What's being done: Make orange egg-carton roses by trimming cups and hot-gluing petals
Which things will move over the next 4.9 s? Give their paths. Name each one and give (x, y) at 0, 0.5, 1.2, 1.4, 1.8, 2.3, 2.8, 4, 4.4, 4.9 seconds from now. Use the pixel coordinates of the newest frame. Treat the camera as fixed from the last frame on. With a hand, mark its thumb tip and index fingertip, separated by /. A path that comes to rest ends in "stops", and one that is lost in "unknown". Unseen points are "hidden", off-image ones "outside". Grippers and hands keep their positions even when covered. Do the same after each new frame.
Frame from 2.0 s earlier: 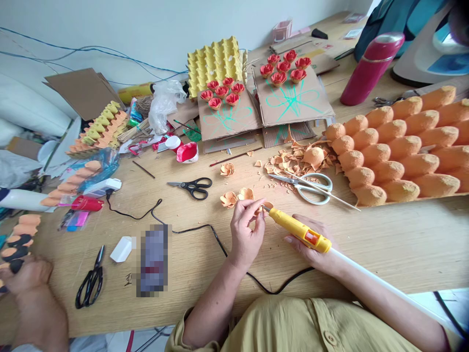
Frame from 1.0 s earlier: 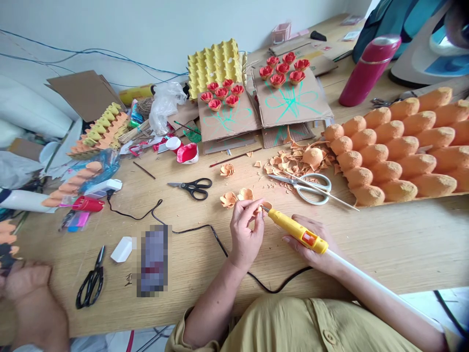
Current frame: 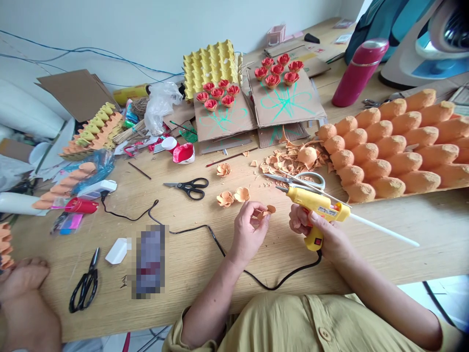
yellow hot glue gun: (317, 207) (301, 206) (303, 204) (302, 203) (299, 204) (299, 205) (302, 202) (307, 200) stops
orange egg-carton rose: (266, 212) (275, 216) (282, 219) (283, 219) (281, 220) (280, 219) (283, 219) (289, 216) stops
left hand: (267, 215)/(266, 213) (275, 219)/(272, 219) (277, 225)/(281, 220) (278, 226)/(282, 220) (280, 225)/(282, 223) (280, 227)/(279, 221) (254, 210)/(251, 213) (262, 208)/(262, 212) stops
right hand: (308, 213)/(305, 225) (279, 220)/(286, 219) (284, 216)/(290, 217) (286, 216)/(289, 217) (284, 218)/(286, 218) (282, 220)/(284, 218) (285, 218)/(288, 216) (291, 214)/(293, 214) stops

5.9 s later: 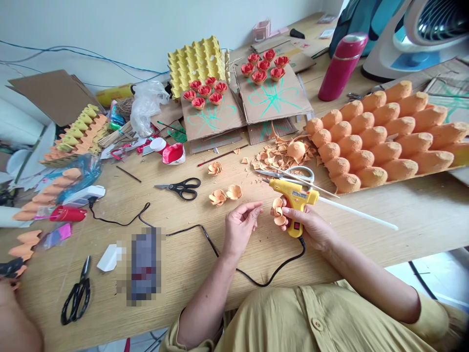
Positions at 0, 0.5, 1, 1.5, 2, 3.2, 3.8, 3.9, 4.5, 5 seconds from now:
yellow hot glue gun: (295, 195) (296, 195) (296, 195) (296, 195) (290, 198) (292, 197) (291, 197) (291, 197) (294, 198) (283, 203)
orange egg-carton rose: (279, 212) (280, 211) (279, 212) (279, 212) (274, 216) (276, 214) (274, 214) (273, 214) (265, 215) (266, 216)
left hand: (260, 209)/(261, 203) (256, 205)/(257, 207) (257, 205)/(253, 212) (259, 209)/(258, 209) (275, 222)/(271, 215) (261, 211)/(260, 216) (263, 215)/(261, 219) (269, 219)/(266, 216) (263, 219)/(265, 216) (262, 218)/(267, 218)
right hand: (281, 210)/(284, 210) (281, 210)/(283, 209) (281, 210)/(282, 210) (281, 210)/(284, 210) (275, 214)/(278, 212) (277, 212)/(278, 210) (277, 212)/(276, 210) (276, 211)/(277, 211) (274, 213)/(279, 213) (271, 216)/(272, 214)

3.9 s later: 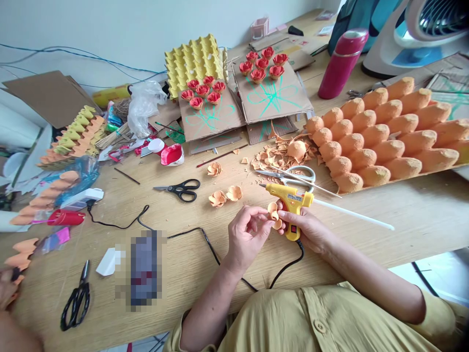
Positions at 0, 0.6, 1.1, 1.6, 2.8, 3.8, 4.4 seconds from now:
yellow hot glue gun: (292, 198) (296, 199) (284, 204) (282, 204) (282, 204) (296, 198) (310, 188)
orange egg-carton rose: (275, 216) (266, 216) (267, 217) (267, 216) (268, 213) (275, 213) (290, 201)
left hand: (270, 221)/(267, 218) (264, 220)/(266, 217) (263, 220)/(268, 219) (262, 218)/(267, 215) (266, 219)/(270, 216) (259, 212)/(259, 204) (243, 206)/(261, 207)
right hand: (277, 213)/(278, 212) (275, 214)/(281, 214) (272, 217)/(273, 215) (271, 218)/(273, 214) (269, 217)/(273, 214) (275, 212)/(284, 212) (295, 202)/(298, 200)

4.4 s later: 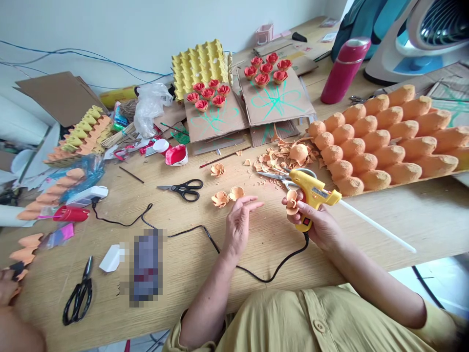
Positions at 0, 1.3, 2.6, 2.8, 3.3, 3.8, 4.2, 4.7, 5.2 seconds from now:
yellow hot glue gun: (312, 191) (290, 207) (302, 198) (304, 198) (298, 205) (313, 192) (307, 205) (300, 214) (304, 199)
orange egg-carton rose: (292, 202) (272, 228) (262, 214) (267, 219) (267, 216) (258, 210) (259, 210) (250, 205) (255, 211)
left hand: (246, 206)/(264, 208) (284, 233)/(271, 224) (266, 220)/(262, 210) (273, 226)/(270, 216) (272, 222)/(270, 212) (262, 216)/(259, 206) (262, 216)/(260, 205) (253, 211)/(250, 199) (257, 217)/(259, 206)
right hand: (297, 203)/(300, 202) (278, 229)/(280, 220) (292, 207)/(277, 202) (292, 208)/(279, 204) (287, 216)/(276, 211) (304, 196)/(296, 192) (295, 213)/(288, 218) (287, 222)/(286, 231) (280, 209)/(289, 212)

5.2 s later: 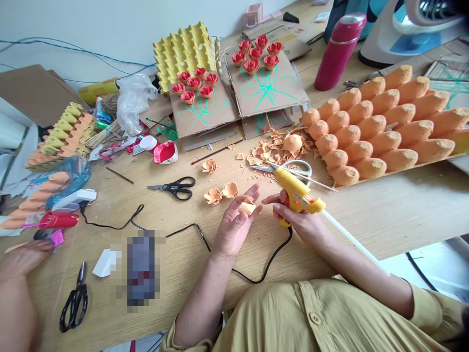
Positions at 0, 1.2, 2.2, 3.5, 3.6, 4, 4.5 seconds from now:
yellow hot glue gun: (298, 193) (292, 195) (311, 191) (289, 214) (289, 215) (288, 215) (287, 219)
orange egg-carton rose: (247, 208) (265, 212) (249, 204) stops
left hand: (250, 214)/(252, 203) (271, 220)/(265, 208) (257, 210)/(249, 198) (250, 210)/(245, 199) stops
right hand: (273, 204)/(283, 206) (270, 217)/(275, 210) (287, 196)/(291, 198) (275, 224)/(289, 230) (276, 222)/(290, 230) (272, 223)/(285, 231) (273, 225)/(286, 231)

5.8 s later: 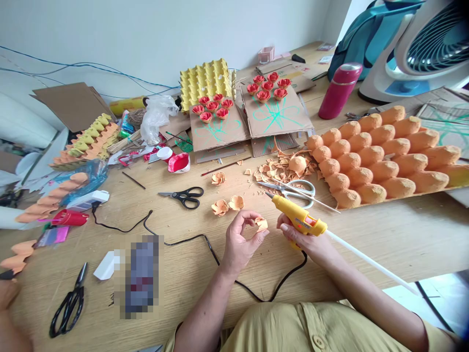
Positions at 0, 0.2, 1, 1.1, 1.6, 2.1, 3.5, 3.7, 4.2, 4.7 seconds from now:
orange egg-carton rose: (262, 225) (270, 229) (272, 234) stops
left hand: (267, 229)/(260, 221) (275, 234)/(266, 226) (279, 237)/(273, 232) (279, 237)/(274, 233) (279, 235)/(274, 232) (279, 236)/(274, 234) (281, 236)/(278, 236) (280, 236)/(277, 232) stops

